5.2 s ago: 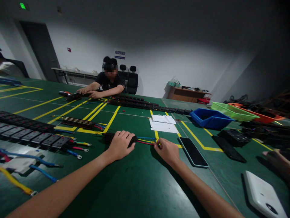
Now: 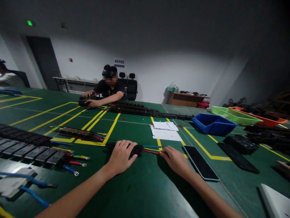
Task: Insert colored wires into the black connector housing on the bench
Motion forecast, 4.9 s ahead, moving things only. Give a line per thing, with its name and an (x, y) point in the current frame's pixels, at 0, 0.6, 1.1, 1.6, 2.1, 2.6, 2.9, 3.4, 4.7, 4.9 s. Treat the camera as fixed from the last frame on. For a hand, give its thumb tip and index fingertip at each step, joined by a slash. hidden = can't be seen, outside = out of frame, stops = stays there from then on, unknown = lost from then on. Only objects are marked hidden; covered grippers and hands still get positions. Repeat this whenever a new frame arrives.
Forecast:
right hand: (162, 153)/(163, 157) (161, 151)/(163, 159) (161, 154)/(164, 160) (161, 150)/(163, 154) (161, 147)/(162, 155) (162, 149)/(163, 154) (161, 147)/(162, 151) (162, 146)/(164, 154) (163, 151)/(162, 153) (165, 148)/(163, 149)

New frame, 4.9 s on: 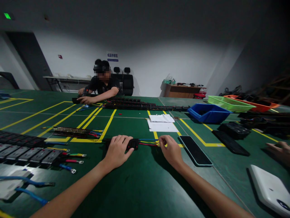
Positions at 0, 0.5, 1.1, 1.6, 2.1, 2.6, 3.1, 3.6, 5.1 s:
right hand: (161, 140)/(159, 141) (161, 140)/(160, 139) (158, 142)/(156, 138) (158, 145)/(155, 134) (155, 143)/(155, 136) (159, 145)/(155, 135) (154, 143)/(155, 134) (156, 145)/(153, 134) (154, 146)/(154, 133)

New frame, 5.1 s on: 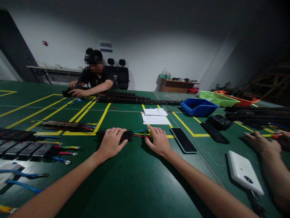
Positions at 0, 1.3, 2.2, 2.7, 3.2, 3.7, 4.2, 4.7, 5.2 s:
right hand: (147, 137)/(147, 126) (150, 135)/(151, 126) (149, 137)/(148, 128) (149, 139)/(146, 127) (148, 136)/(148, 128) (149, 138)/(147, 124) (149, 137)/(149, 126) (150, 138)/(146, 127) (152, 134)/(150, 128)

